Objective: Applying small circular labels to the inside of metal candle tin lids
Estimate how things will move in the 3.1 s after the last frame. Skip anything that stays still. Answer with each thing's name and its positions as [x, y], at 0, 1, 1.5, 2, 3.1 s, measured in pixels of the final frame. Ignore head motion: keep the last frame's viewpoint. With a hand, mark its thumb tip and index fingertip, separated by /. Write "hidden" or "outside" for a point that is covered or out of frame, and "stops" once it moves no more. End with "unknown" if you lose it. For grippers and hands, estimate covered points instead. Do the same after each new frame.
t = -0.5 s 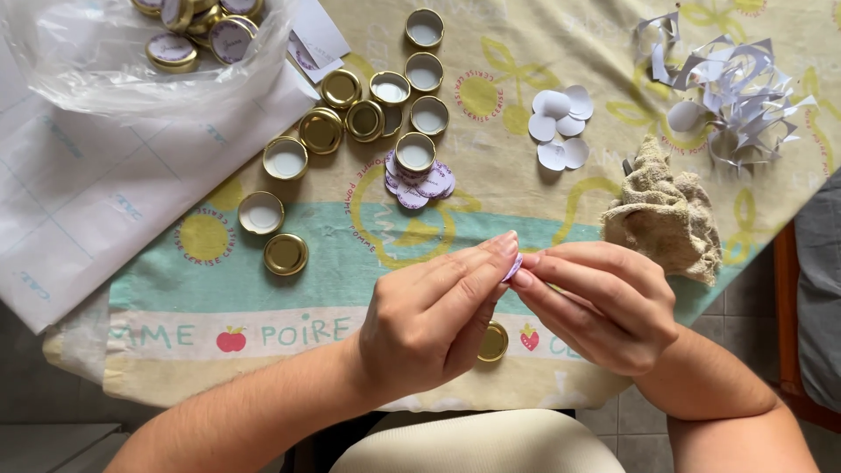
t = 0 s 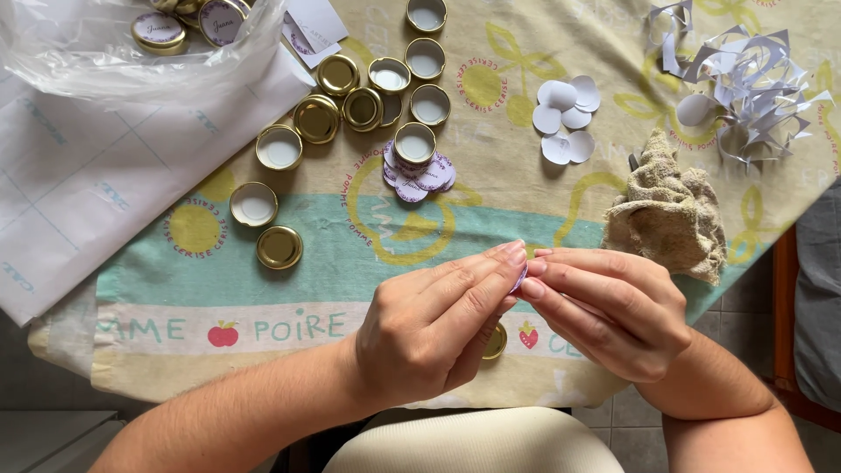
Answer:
left hand: [499, 303]/[520, 264] [501, 296]/[522, 261] [501, 297]/[521, 262] [500, 297]/[521, 262] [518, 305]/[542, 277]
right hand: [537, 295]/[528, 279] [533, 291]/[525, 277] [532, 287]/[525, 276] [534, 290]/[523, 277] [543, 285]/[532, 296]

